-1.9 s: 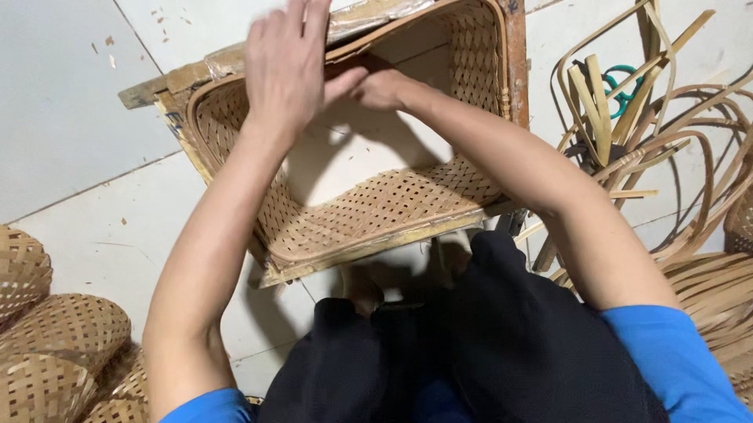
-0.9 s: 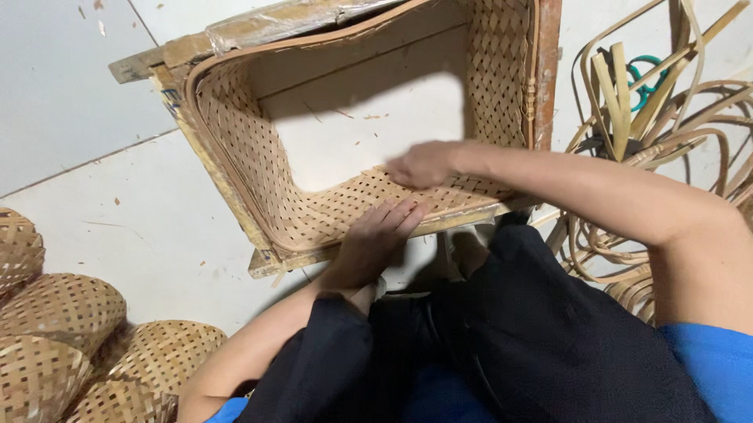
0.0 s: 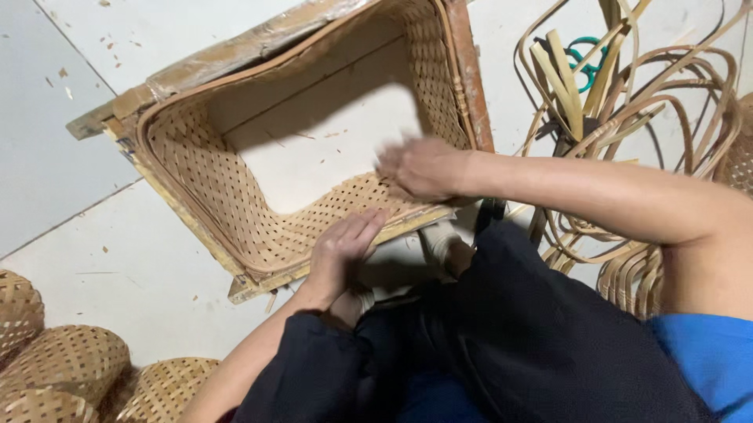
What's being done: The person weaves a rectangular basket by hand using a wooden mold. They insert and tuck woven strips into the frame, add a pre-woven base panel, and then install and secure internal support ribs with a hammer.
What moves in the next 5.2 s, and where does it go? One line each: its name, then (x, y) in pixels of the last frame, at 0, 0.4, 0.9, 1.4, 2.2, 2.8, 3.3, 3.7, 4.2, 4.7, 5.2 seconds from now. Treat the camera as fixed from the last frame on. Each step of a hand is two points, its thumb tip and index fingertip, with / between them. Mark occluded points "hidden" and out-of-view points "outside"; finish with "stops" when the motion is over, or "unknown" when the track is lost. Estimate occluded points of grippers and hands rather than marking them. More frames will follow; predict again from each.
bent bamboo rib strip: (544, 19) (544, 19) outside (413, 151) (297, 49) (323, 35) (285, 64) (287, 60) (305, 80) (291, 75) (324, 189)
left hand: (372, 229)/(389, 210) (382, 234)/(386, 205) (392, 226)/(386, 183) (400, 183)/(416, 162) (390, 194)/(392, 186) (362, 176)/(357, 178) (274, 96)/(262, 77) (258, 94)/(264, 79) (255, 91)/(272, 98) (248, 82)/(263, 96) (285, 188)/(277, 198)
right hand: (394, 179)/(373, 158) (447, 74)/(439, 49) (626, 3)/(630, 7) (662, 32)/(687, 4) (338, 31)/(350, 14) (391, 5)/outside (440, 58)/(403, 38) (435, 72)/(389, 30) (421, 126)/(396, 60) (423, 120)/(387, 56) (352, 186)/(360, 181)

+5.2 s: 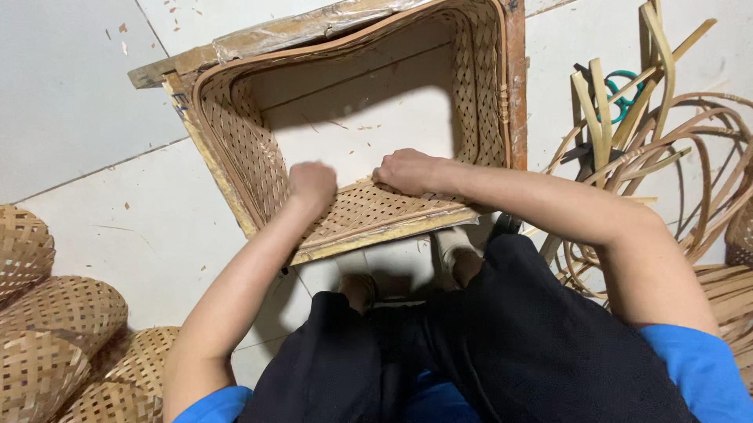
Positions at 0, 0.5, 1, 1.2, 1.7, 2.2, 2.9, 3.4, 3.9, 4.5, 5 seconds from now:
bent bamboo rib strip: (355, 184) (346, 181) (356, 184) (368, 180) (371, 184) (339, 59) (335, 68) (358, 44) (487, 100) stops
left hand: (320, 176)/(310, 184) (309, 195)/(297, 202) (333, 192)/(344, 186) (345, 192)/(365, 182) (340, 179)/(353, 153) (308, 136)/(254, 99) (310, 127)/(254, 98) (345, 57)/outside (335, 59)/(325, 49) (338, 57)/(315, 22) (338, 78)/(319, 42)
right hand: (385, 186)/(392, 182) (375, 174)/(377, 168) (383, 171)/(383, 173) (387, 183)/(393, 185) (376, 176)/(395, 176) (353, 65)/(337, 64) (355, 76)/(345, 82) (351, 66)/(335, 69) (364, 38)/(364, 31) (356, 46)/(366, 36) unknown

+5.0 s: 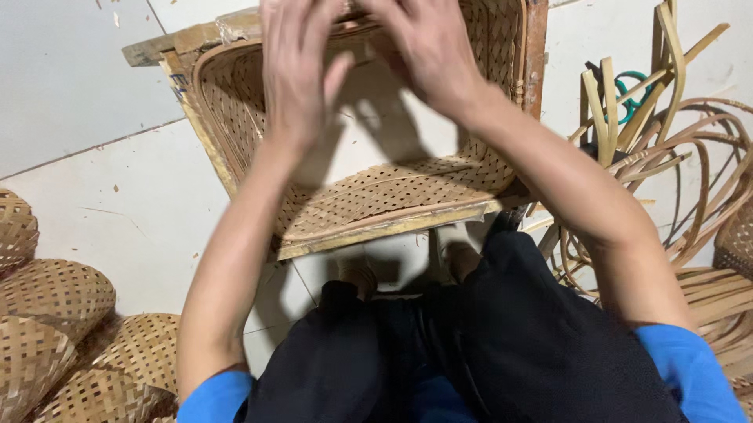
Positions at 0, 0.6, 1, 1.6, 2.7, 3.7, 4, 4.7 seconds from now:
long curved bamboo rim strip: hidden hidden hidden hidden hidden (661, 276) (667, 275) (698, 201)
left hand: (353, 58)/(335, 17) (383, 219)/(381, 209) (386, 218)/(386, 208) (382, 221)/(380, 208) (355, 209)/(346, 184) (350, 171)/(343, 139) (346, 164)/(344, 133) (545, 202)/(568, 142)

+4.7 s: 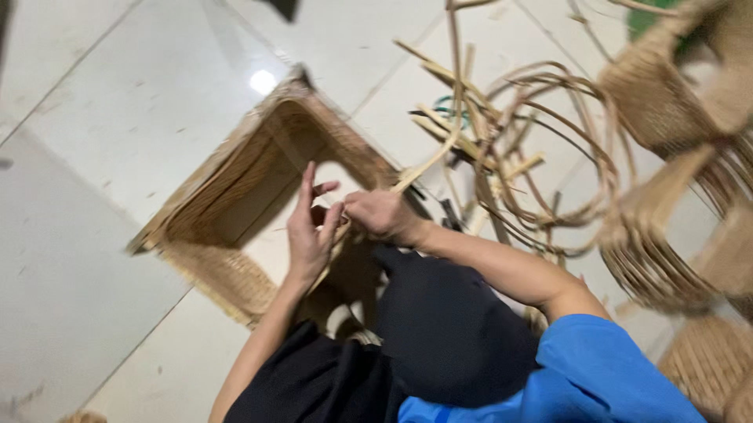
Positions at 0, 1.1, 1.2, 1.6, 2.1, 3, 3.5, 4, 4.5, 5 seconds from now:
long curved bamboo rim strip: (447, 143) (207, 145) (210, 145) (208, 160) (179, 206) (178, 191) (181, 184) (137, 232) (140, 234) (148, 231)
left hand: (333, 203)/(306, 167) (268, 318)/(260, 310) (268, 321)/(261, 314) (288, 327)/(263, 316) (290, 328)/(266, 317) (288, 329)/(263, 326) (286, 327)/(262, 323) (289, 327)/(264, 323) stops
right hand: (358, 211)/(354, 206) (301, 288)/(263, 294) (306, 290)/(274, 296) (279, 313)/(276, 305) (279, 312)/(281, 308) (291, 135)/(289, 118) (301, 108)/(306, 105) (303, 131)/(309, 127) (306, 141)/(312, 134) (379, 195)/(357, 191)

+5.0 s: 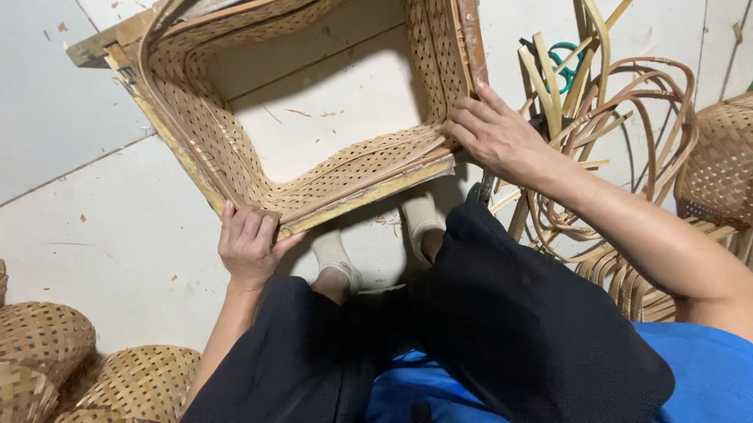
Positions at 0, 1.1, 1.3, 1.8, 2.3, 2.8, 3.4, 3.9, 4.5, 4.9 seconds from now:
long curved bamboo rim strip: (153, 26) (197, 136) (184, 45) outside outside (271, 18) (303, 53) (316, 41) (303, 44) (307, 44)
left hand: (306, 232)/(273, 220) (312, 245)/(281, 228) (310, 250)/(281, 232) (305, 235)/(273, 225) (311, 232)/(279, 221) (295, 225)/(264, 209) (192, 110)/(162, 114) (296, 67)/(297, 14) (319, 61)/(322, 36) (322, 54)/(323, 40)
right hand: (470, 136)/(447, 117) (454, 152)/(453, 137) (468, 158)/(464, 151) (334, 164)/(326, 135) (205, 59)/(191, 21) (284, 7)/(293, 4) (312, 51)/(319, 43) (323, 47)/(326, 36) (191, 124)/(189, 100) (198, 125)/(194, 103)

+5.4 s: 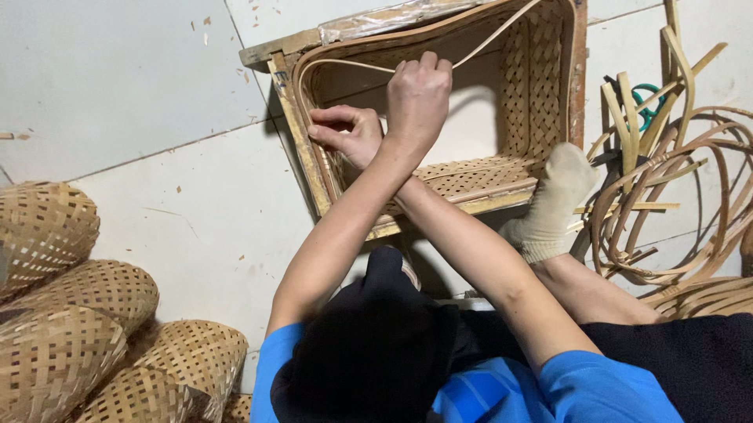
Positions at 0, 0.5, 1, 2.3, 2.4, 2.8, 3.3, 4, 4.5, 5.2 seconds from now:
long curved bamboo rim strip: (424, 71) (423, 81) (411, 62) (408, 71) (408, 66) (410, 64) (407, 55) (412, 54) (410, 64) (419, 63)
left hand: (431, 77)/(436, 78) (441, 73)/(445, 69) (426, 52)/(437, 48) (429, 52)/(432, 61) (427, 44)/(428, 53) (412, 46)/(418, 67) (420, 37)/(423, 56) (461, 49)/outside (465, 48)/(422, 1) (470, 50)/(425, 9)
right hand: (312, 131)/(312, 116) (300, 107)/(304, 93) (525, 71)/(538, 67) (556, 89)/(554, 89) (556, 89)/(553, 91) (556, 87)/(556, 88) (627, 134)/(643, 117) (460, 210)/(458, 194) (425, 220)/(437, 209) (428, 213)/(433, 206)

